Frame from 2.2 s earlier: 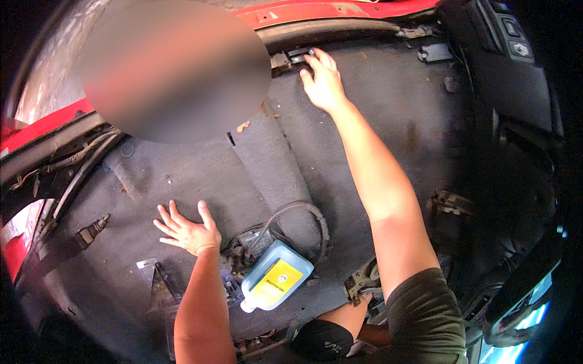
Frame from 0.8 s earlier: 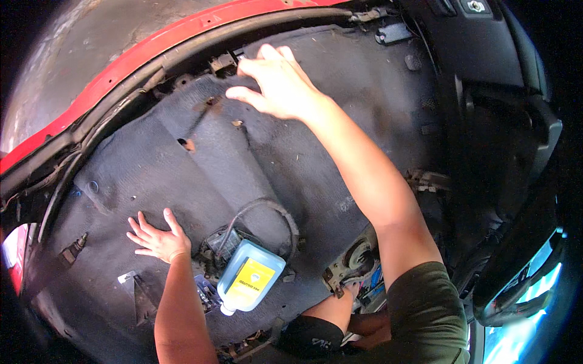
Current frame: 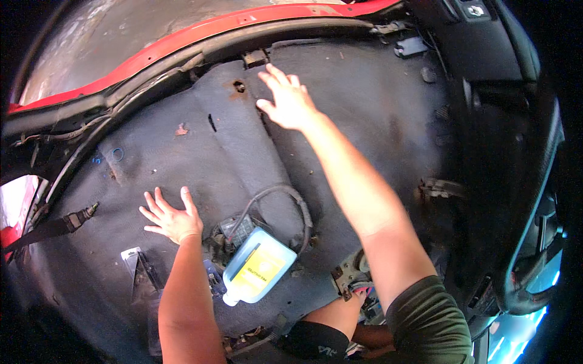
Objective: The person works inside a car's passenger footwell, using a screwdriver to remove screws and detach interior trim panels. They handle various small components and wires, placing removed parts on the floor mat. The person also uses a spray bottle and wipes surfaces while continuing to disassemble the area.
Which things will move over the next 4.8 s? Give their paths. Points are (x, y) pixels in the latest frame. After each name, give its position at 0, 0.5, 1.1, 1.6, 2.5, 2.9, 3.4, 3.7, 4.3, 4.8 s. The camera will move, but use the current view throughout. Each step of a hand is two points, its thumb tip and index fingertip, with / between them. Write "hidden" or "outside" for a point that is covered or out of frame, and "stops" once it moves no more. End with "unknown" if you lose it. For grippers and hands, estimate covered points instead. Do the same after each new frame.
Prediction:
silver and clear gear shift knob: hidden hidden hidden hidden (502, 292) (502, 292) (503, 316) (482, 325) hidden hidden
right hand: (259, 108)/(263, 77) (342, 270)/(342, 244) unknown

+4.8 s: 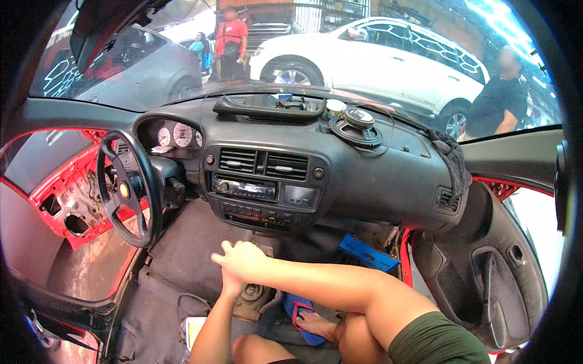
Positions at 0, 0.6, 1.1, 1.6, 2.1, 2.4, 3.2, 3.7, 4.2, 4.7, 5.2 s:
silver and clear gear shift knob: hidden hidden hidden hidden (236, 267) (232, 266) hidden hidden (234, 260) (241, 258) (246, 252)
left hand: (250, 264)/(243, 255) (254, 265)/(248, 254) (254, 263)/(247, 253) (255, 265)/(249, 257) (254, 269)/(248, 258) (248, 273)/(246, 267) (244, 273)/(243, 268) (244, 271)/(245, 267) (248, 271)/(249, 267) (250, 267)/(249, 263) (253, 265)/(251, 262)
right hand: (226, 268)/(227, 256) (226, 265)/(229, 257) (223, 266)/(227, 251) (230, 255)/(235, 250) (228, 265)/(236, 251) (237, 265)/(241, 254) (233, 266)/(236, 256) (230, 262)/(238, 258) (233, 267)/(238, 251) (229, 266)/(237, 244) (241, 259)/(244, 240)

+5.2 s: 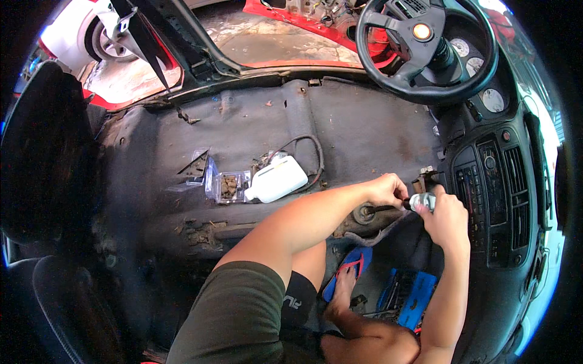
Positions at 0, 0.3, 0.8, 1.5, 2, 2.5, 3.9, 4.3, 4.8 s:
metal ratchet wrench: (379, 312) (379, 312) (379, 312) (379, 312) (379, 312) (379, 312) (379, 312) (384, 312) (410, 310)
left hand: (401, 209)/(402, 204) (398, 209)/(400, 205) (397, 206)/(402, 205) (397, 207)/(403, 203) (396, 210)/(403, 205) (396, 210)/(403, 205) (335, 230)/(337, 213) (325, 217)/(316, 212) (325, 215)/(313, 214)
right hand: (423, 207)/(440, 199) (426, 209)/(439, 193) (421, 191)/(437, 201) (421, 195)/(436, 198) (420, 191)/(433, 199) (420, 196)/(430, 191) (358, 319)/(361, 320) (371, 309)/(371, 314) (400, 304)/(401, 304)

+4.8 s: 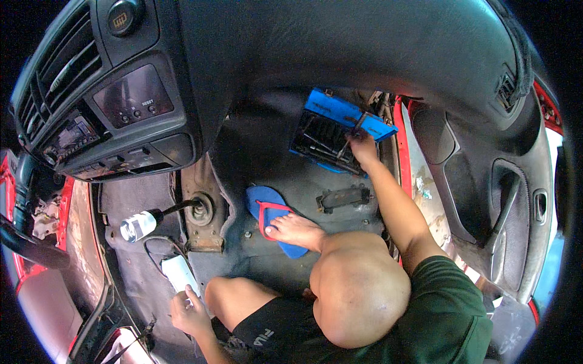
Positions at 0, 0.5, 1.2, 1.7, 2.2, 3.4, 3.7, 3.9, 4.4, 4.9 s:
blue socket set case: (341, 132) (341, 132) (341, 132) (328, 143) (333, 145) (299, 120) (276, 106) stops
metal ratchet wrench: (355, 133) (351, 131) (335, 148) hidden hidden hidden hidden hidden hidden hidden
flat black bracket: (343, 198) (343, 198) (343, 198) (343, 198) (343, 198) (343, 198) (343, 198) (343, 198) (330, 185) (305, 76)
left hand: (186, 288)/(187, 296) (189, 287)/(188, 295) (189, 287)/(188, 295) (187, 290)/(189, 299) (188, 290)/(189, 300) (194, 296)/(193, 305) (189, 299)/(191, 309) (188, 296)/(190, 306) (208, 330)/(190, 325) (215, 324)/(204, 322)
right hand: (346, 137)/(348, 132) (339, 145)/(344, 148) (331, 149)/(338, 147) (337, 157)/(347, 148) (367, 157)/(364, 169) (278, 112)/(273, 99) (302, 140)/(289, 121) (349, 194)/(333, 178) (348, 176)/(350, 169) (314, 79)/(315, 72)

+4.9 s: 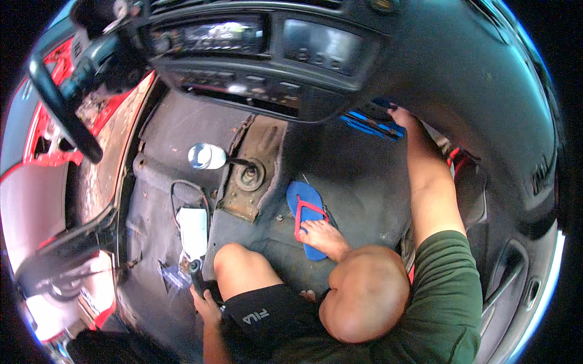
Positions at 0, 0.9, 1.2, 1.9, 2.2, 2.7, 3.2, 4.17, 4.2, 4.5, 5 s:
blue fluid bottle with yellow label: (193, 233) (193, 233) (195, 243) (135, 264) (182, 350) (316, 338) (327, 343) hidden hidden hidden (302, 343)
clear plastic pack of rusty bolts: hidden (184, 271) (184, 271) (184, 271) (184, 271) (184, 271) (184, 271) (186, 258) (186, 257) (178, 265) (199, 341)
left hand: (206, 289)/(195, 282) (224, 287)/(212, 286) (226, 287)/(209, 283) (173, 293)/(156, 293) (188, 349)/(178, 355) (307, 339)/(302, 346) (323, 340)/(326, 340) (202, 254)/(177, 256) (202, 254)/(178, 257) (191, 262)/(175, 265) (211, 347)/(199, 335)
right hand: (389, 110)/(392, 105) (192, 230)/(183, 224) (212, 233)/(181, 230) (165, 270)/(119, 246) (187, 300)/(159, 297) (198, 288)/(193, 283) (192, 266)/(199, 259) (221, 245)/(220, 233) (220, 246)/(219, 234) (221, 245)/(217, 232) (221, 240)/(217, 229)

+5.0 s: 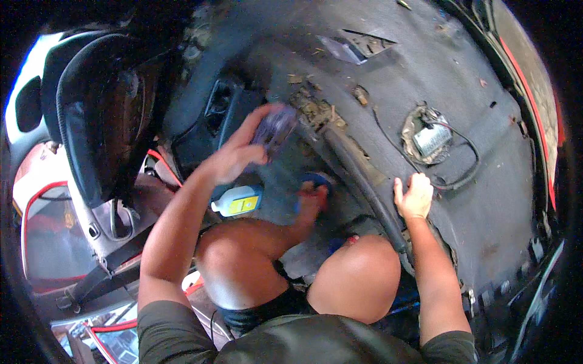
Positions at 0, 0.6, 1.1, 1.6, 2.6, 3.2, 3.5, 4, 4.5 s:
clear plastic pack of rusty bolts: (274, 130) (263, 235) (272, 200) hidden hidden (263, 203) stops
empty clear plastic blister pack: (346, 51) (346, 51) (346, 51) (346, 51) (380, 43) (387, 51) (334, 101) (273, 203) (251, 216)
small copper-colored nut: hidden hidden hidden hidden hidden hidden (381, 37) (381, 37) (345, 63)
left hand: (266, 162)/(280, 110) (276, 236)/(259, 227) (287, 204)/(262, 202) (305, 151)/(286, 131) (385, 58)/(371, 24) (390, 67)/(387, 29) (334, 111)/(331, 56) (281, 206)/(272, 166) (318, 163)/(290, 143)
right hand: (397, 180)/(410, 184) (407, 182)/(420, 187) (412, 187)/(425, 191) (398, 191)/(411, 191) (389, 190)/(405, 189) (388, 188)/(404, 189) (392, 188)/(408, 189) (397, 187)/(411, 190) (400, 49)/(390, 31)

